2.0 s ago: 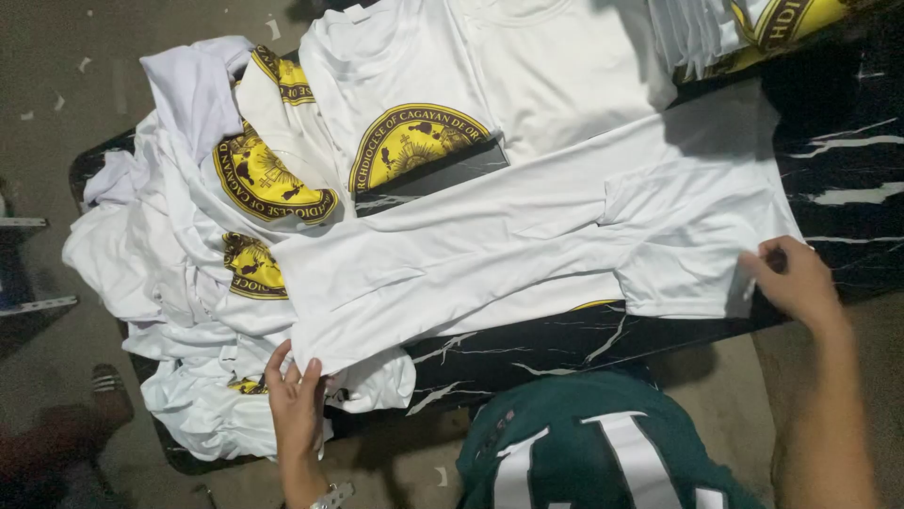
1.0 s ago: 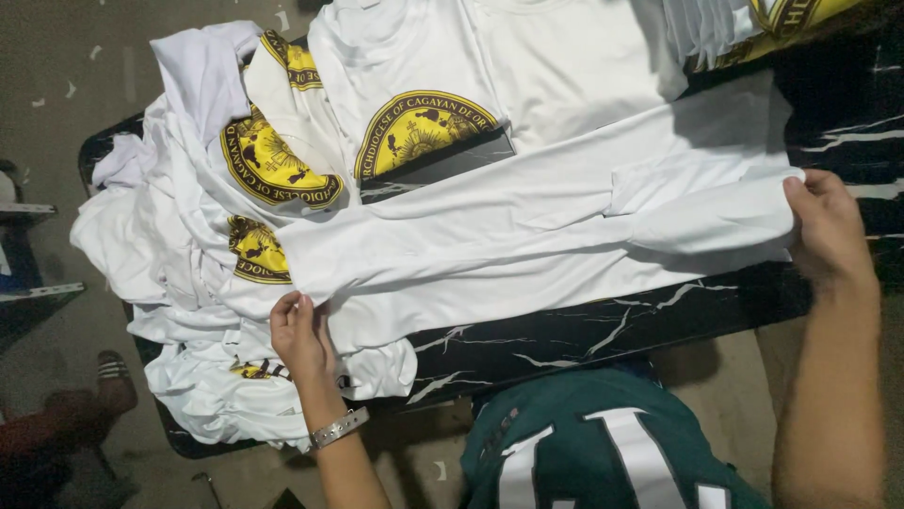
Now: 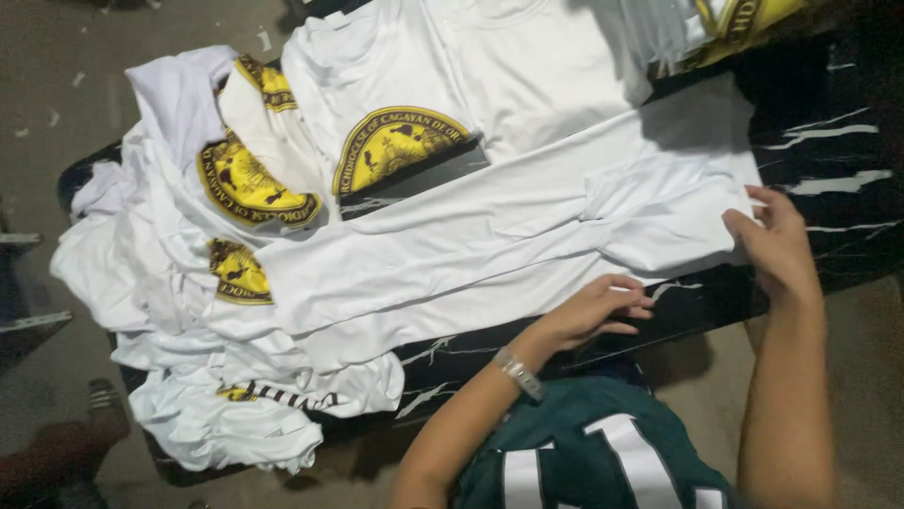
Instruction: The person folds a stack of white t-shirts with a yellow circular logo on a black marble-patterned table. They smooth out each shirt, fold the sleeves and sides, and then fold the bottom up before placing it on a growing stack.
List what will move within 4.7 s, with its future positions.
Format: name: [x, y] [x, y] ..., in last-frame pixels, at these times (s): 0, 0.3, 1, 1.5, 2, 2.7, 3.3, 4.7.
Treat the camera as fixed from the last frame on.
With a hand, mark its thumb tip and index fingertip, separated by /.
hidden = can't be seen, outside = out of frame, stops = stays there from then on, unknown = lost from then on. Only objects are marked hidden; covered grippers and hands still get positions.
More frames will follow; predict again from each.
left hand: [637, 290]/[642, 288] [660, 235]/[677, 235] [653, 267]/[650, 258] [643, 286]/[646, 277] [620, 250]/[615, 236] [589, 212]/[588, 205] [618, 257]/[588, 235] [629, 277]/[640, 244]
right hand: [726, 217]/[752, 190] [711, 252]/[736, 208] [727, 182]/[714, 189] [715, 185]/[717, 167] [662, 239]/[682, 251] [693, 259]/[694, 257] [697, 254]/[707, 257] [682, 248]/[697, 257]

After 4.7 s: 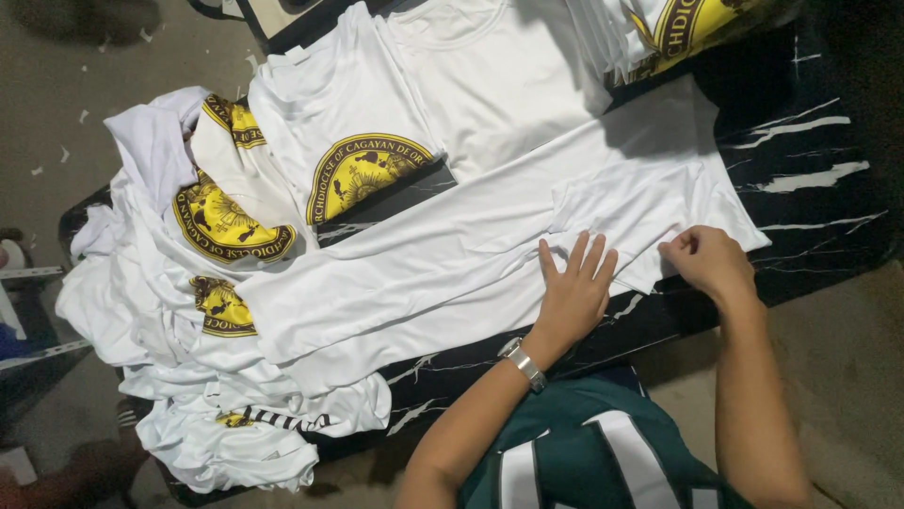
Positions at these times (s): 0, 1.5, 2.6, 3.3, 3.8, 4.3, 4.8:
white t-shirt with yellow logo: [494, 252] [503, 246] [455, 269] [465, 278] [481, 271] [472, 275] [486, 262]
left hand: [606, 286]/[612, 252] [596, 279]/[598, 238] [319, 381]/[303, 390] [298, 394]/[278, 393] [280, 331]/[276, 332] [269, 342]/[263, 347] [283, 389]/[302, 395]
right hand: [660, 251]/[677, 259] [638, 213]/[681, 169] [420, 344]/[386, 303] [544, 272]/[574, 218] [658, 202]/[686, 161] [672, 192]/[703, 149] [341, 266]/[332, 258]

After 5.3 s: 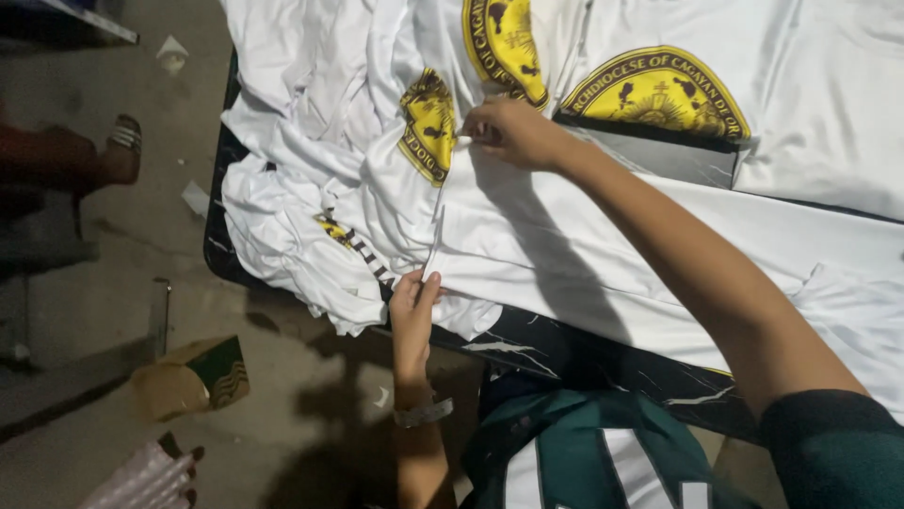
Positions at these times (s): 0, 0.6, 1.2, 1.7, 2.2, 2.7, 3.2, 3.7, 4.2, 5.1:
white t-shirt with yellow logo: [671, 276] [712, 272] [822, 283] [826, 281] [812, 283] [831, 289] [823, 291] [824, 289] [829, 295] [849, 293]
left hand: [436, 276]/[436, 271] [464, 293]/[460, 272] [694, 358]/[706, 336] [705, 379]/[713, 351] [678, 316]/[679, 305] [651, 179]/[648, 158] [626, 167]/[621, 161] stops
right hand: [478, 151]/[469, 134] [539, 156]/[531, 144] [765, 199]/[751, 183] [772, 180]/[750, 168] [745, 187]/[740, 175] [772, 206]/[792, 186] [768, 191]/[776, 189] [642, 331]/[685, 294] [640, 338]/[686, 297] [620, 335]/[628, 320]

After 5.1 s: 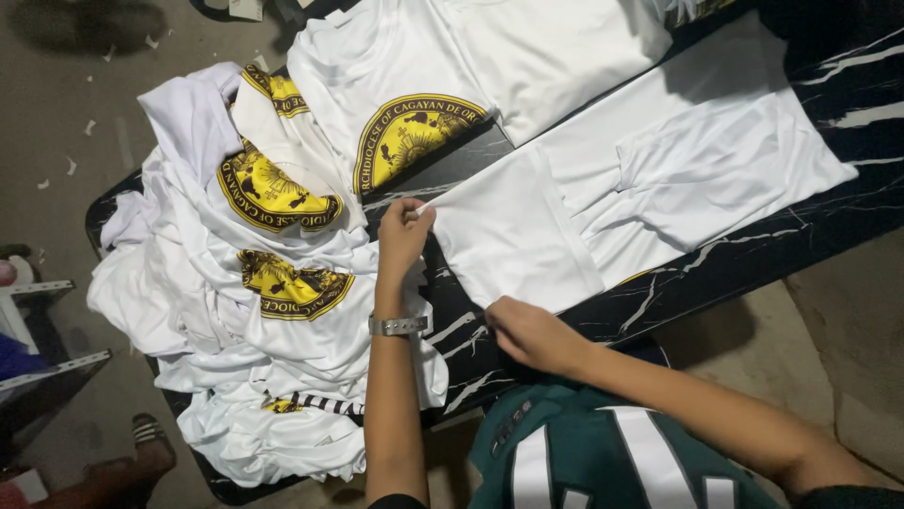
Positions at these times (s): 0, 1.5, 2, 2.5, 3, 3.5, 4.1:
white t-shirt with yellow logo: [636, 177] [758, 133] [754, 128] [780, 114] [760, 124] [772, 113] [748, 131]
left hand: [432, 209]/[423, 208] [778, 44]/[776, 25] [792, 18]/outside [793, 117]/[842, 57] [774, 107]/[791, 52] [676, 149]/[641, 113] [694, 191]/[687, 203]
right hand: [499, 336]/[493, 322] outside [896, 153]/[892, 153] [802, 176]/[842, 136] [843, 177]/[876, 136] [732, 161]/[757, 111] [722, 188]/[738, 146]

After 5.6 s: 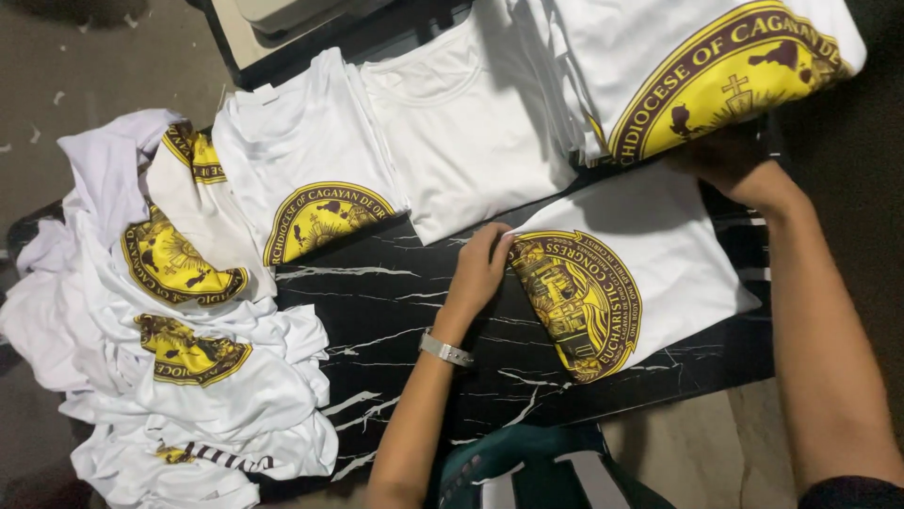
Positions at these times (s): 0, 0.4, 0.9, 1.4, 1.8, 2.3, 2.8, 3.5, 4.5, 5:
white t-shirt with yellow logo: [624, 269] [622, 270] [610, 262] [617, 270] [629, 269] [634, 268] [628, 265] [625, 278] [611, 271] [593, 267]
left hand: [511, 237]/[507, 232] [514, 234]/[503, 222] [610, 357]/[618, 316] [571, 344]/[561, 311] [543, 314]/[515, 293] [542, 301]/[553, 291] [545, 298]/[557, 286] [551, 264]/[586, 275] [658, 310]/[638, 253] [532, 417]/[484, 322]
right hand: [669, 168]/[670, 135] [663, 167]/[673, 141] [735, 272]/[779, 238] [733, 280]/[769, 245] [616, 312]/[618, 291] [552, 321]/[575, 292] [560, 311]/[582, 275] [583, 333]/[583, 295] [615, 290]/[654, 262] [569, 282]/[604, 253]

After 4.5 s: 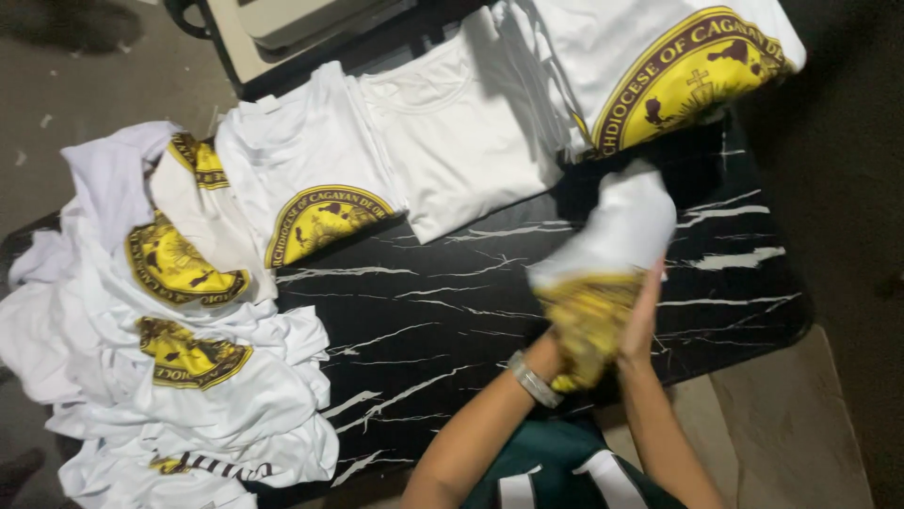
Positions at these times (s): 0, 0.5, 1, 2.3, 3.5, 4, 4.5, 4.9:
white t-shirt with yellow logo: [605, 269] [589, 264] [453, 301] [305, 195] [300, 207] [280, 209] stops
left hand: [650, 299]/[629, 250] [544, 372]/[500, 283] [366, 390]/[373, 335] [262, 249]/[224, 213] [266, 198]/[244, 169] [224, 224]/[176, 204] [167, 285]/[172, 266] [289, 392]/[249, 370]
right hand: [607, 290]/[643, 263] [564, 282]/[596, 256] [481, 296]/[500, 274] [350, 222]/[364, 186] [287, 216]/[276, 175] [298, 232]/[295, 180] [402, 401]/[408, 354] [417, 411]/[414, 379]

